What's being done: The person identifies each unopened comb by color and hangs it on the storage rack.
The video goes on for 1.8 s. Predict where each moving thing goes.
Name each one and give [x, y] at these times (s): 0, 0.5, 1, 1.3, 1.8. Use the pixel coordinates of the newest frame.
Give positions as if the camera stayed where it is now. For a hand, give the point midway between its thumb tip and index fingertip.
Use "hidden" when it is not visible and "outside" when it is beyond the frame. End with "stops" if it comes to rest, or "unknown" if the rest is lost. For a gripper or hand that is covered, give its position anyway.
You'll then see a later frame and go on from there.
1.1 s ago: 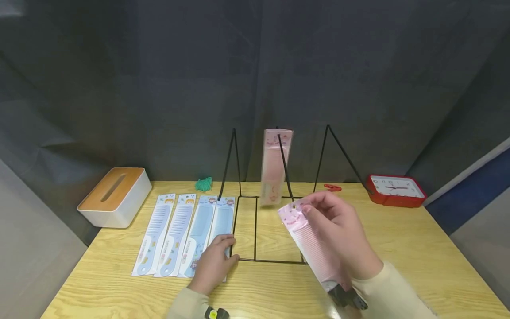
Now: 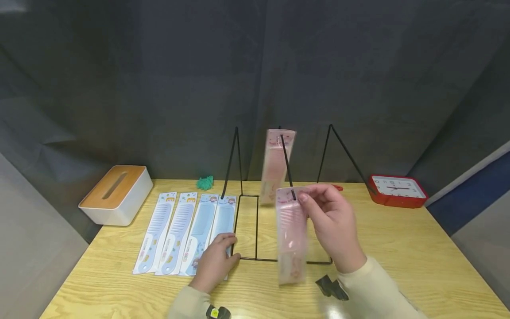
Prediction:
packaged pink comb: [292, 236] [276, 212] [276, 198] [277, 189] hidden
right hand: [308, 194] [304, 180] [301, 168] [299, 160] unknown

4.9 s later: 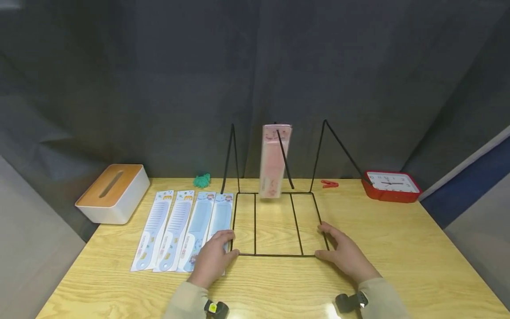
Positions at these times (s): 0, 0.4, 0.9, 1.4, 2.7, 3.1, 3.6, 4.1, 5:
packaged light blue fine-tooth comb: [218, 229] [218, 229] [218, 229] [219, 242] [219, 242] [218, 242] [218, 241] [227, 250] [223, 265]
left hand: [245, 240] [244, 236] [237, 236] [233, 214] [236, 207] [236, 207] [237, 200] [232, 200] [218, 209]

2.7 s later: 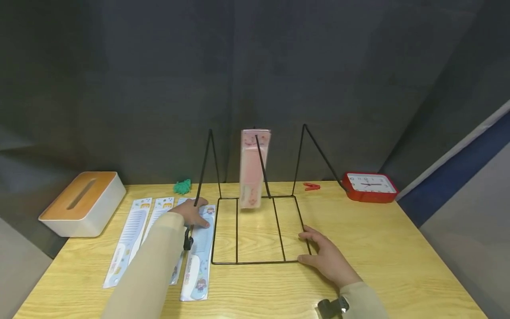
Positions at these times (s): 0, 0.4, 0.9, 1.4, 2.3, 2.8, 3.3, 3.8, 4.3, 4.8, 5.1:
packaged light blue fine-tooth comb: [200, 250] [199, 250] [199, 249] [208, 259] [198, 278] [198, 269] [202, 257] [209, 229] [211, 210] [209, 185] [209, 176]
left hand: [218, 212] [219, 213] [218, 206] [212, 206] [193, 220] [194, 209] [200, 199] [205, 192] [209, 172] [212, 150] [214, 140]

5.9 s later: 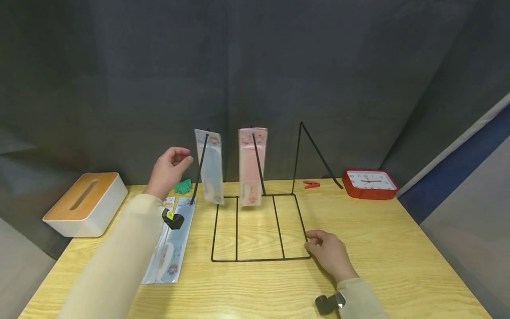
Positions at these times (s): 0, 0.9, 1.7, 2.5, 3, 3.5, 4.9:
packaged light blue fine-tooth comb: [176, 239] [176, 239] [180, 238] [182, 248] [182, 248] [186, 250] [185, 266]
left hand: [200, 155] [193, 194] [199, 199] [199, 208] stops

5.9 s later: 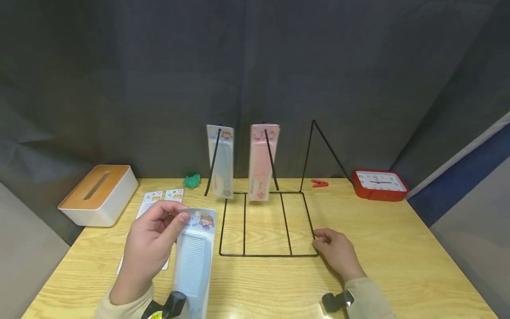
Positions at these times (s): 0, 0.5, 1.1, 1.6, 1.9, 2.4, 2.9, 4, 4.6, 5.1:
packaged light blue fine-tooth comb: [194, 270] [201, 254] [212, 239] [218, 210] [221, 197] [224, 184] [221, 172] [222, 164] stops
packaged lavender-blue wide-tooth comb: [174, 196] [174, 196] [174, 196] [174, 196] [174, 196] [174, 196] [174, 196] [174, 196] [174, 196] [171, 227]
left hand: [198, 212] [200, 195] [208, 188] [212, 171] [214, 161] [216, 147] [218, 136] [203, 149] [182, 181] [182, 192]

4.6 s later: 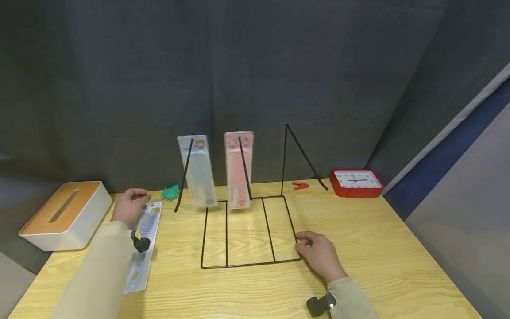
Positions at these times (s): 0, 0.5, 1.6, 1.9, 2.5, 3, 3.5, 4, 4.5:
packaged lavender-blue wide-tooth comb: [146, 241] [150, 241] [157, 260] [155, 277] [156, 284] [164, 284] [167, 300] [177, 276] [173, 260]
left hand: [159, 192] [161, 203] [161, 212] [158, 219] [163, 225] [150, 249] [145, 262] [170, 223] [179, 204]

